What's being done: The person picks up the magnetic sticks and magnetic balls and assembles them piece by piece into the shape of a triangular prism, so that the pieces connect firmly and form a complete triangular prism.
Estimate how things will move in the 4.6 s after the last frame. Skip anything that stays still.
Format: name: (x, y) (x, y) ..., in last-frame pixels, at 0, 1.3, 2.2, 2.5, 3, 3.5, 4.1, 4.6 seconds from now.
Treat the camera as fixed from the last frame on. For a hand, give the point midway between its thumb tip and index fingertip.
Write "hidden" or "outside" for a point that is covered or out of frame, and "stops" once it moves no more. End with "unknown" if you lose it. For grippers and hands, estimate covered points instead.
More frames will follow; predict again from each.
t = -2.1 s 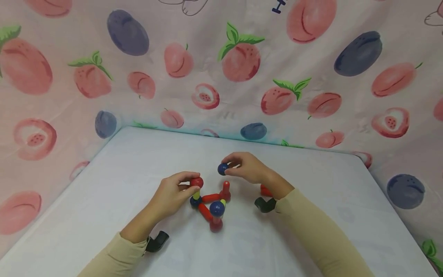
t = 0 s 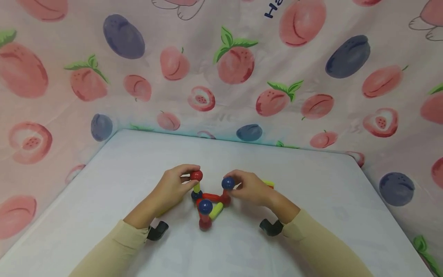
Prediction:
magnetic stick-and-ball frame with triangular base: (210, 202) (209, 200) (212, 197) (211, 198) (213, 194) stops
left hand: (201, 175) (204, 204) (201, 186) (202, 189) (201, 179) (205, 183) (190, 184) (174, 204)

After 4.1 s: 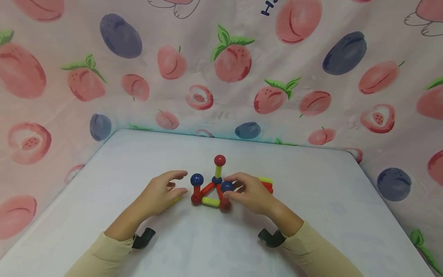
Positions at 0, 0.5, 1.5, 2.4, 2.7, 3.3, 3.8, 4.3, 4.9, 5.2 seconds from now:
long yellow magnetic stick: (175, 201) (170, 201) (173, 209) (205, 195) (209, 197) (211, 196) (213, 194) (217, 193) (211, 194) (211, 194)
left hand: (189, 182) (173, 202) (176, 209) (211, 194) (213, 198) (213, 197) (214, 196) (217, 195) (200, 175) (196, 172)

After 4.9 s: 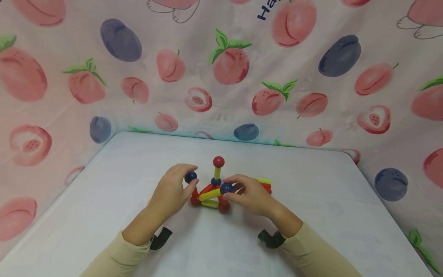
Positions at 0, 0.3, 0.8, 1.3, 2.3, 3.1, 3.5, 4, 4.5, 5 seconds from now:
magnetic stick-and-ball frame with triangular base: (211, 193) (211, 193) (210, 193) (210, 193) (215, 194) (214, 190) (210, 188) (205, 184) stops
blue magnetic ball: (226, 189) (227, 188) (226, 188) (226, 189) (222, 194) (220, 193) (204, 188) (189, 178) (190, 175) (189, 173)
long yellow magnetic stick: (210, 195) (210, 194) (210, 194) (210, 194) (210, 197) (201, 192) (197, 190) (199, 175) (201, 174) (201, 173)
left hand: (199, 175) (195, 173) (198, 179) (198, 179) (213, 184) (228, 193) (211, 188) (195, 177) (195, 173) (194, 171)
right hand: (224, 188) (224, 188) (224, 188) (224, 188) (232, 168) (221, 165) (224, 171) (221, 184) (220, 180) (219, 180)

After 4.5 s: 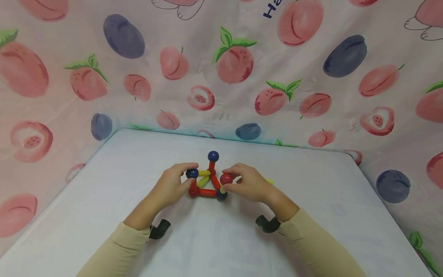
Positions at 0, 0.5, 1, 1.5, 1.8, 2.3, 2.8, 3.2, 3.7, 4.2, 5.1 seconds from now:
long peach magnetic stick: (165, 200) (165, 200) (165, 200) (165, 200) (165, 200) (165, 200) (165, 200) (173, 195) (174, 202) (177, 203) (196, 182)
left hand: (197, 172) (197, 170) (197, 170) (197, 171) (199, 171) (196, 170) (177, 185) (177, 191) (177, 202) (181, 201) (204, 177)

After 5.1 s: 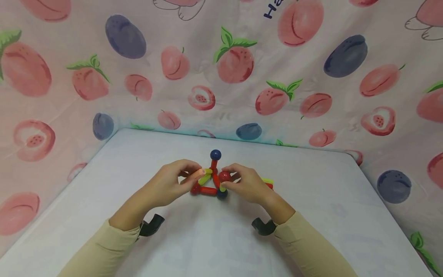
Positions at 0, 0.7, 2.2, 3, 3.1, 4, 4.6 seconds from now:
long peach magnetic stick: (195, 176) (205, 173) (213, 178) (213, 180) (214, 180) (213, 181) (208, 183)
left hand: (204, 177) (216, 172) (217, 179) (215, 182) (216, 182) (214, 177) (199, 167)

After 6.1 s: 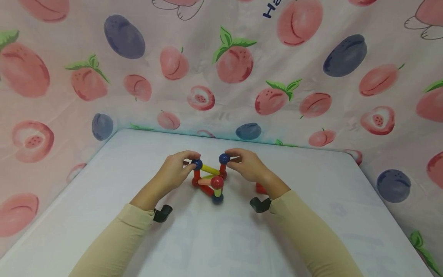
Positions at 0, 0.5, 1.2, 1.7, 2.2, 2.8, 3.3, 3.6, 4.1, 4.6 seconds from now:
blue magnetic ball: (197, 165) (198, 165) (197, 162) (197, 162) (205, 152) (213, 152) stops
long peach magnetic stick: (205, 182) (204, 181) (200, 183) (201, 176) (202, 170) (205, 169) stops
left hand: (200, 161) (200, 161) (209, 180) (208, 184) (195, 171) (198, 167) (197, 166) (197, 166) (189, 166) (173, 182)
right hand: (227, 158) (224, 161) (223, 167) (224, 168) (223, 173) (221, 178) (224, 170) stops

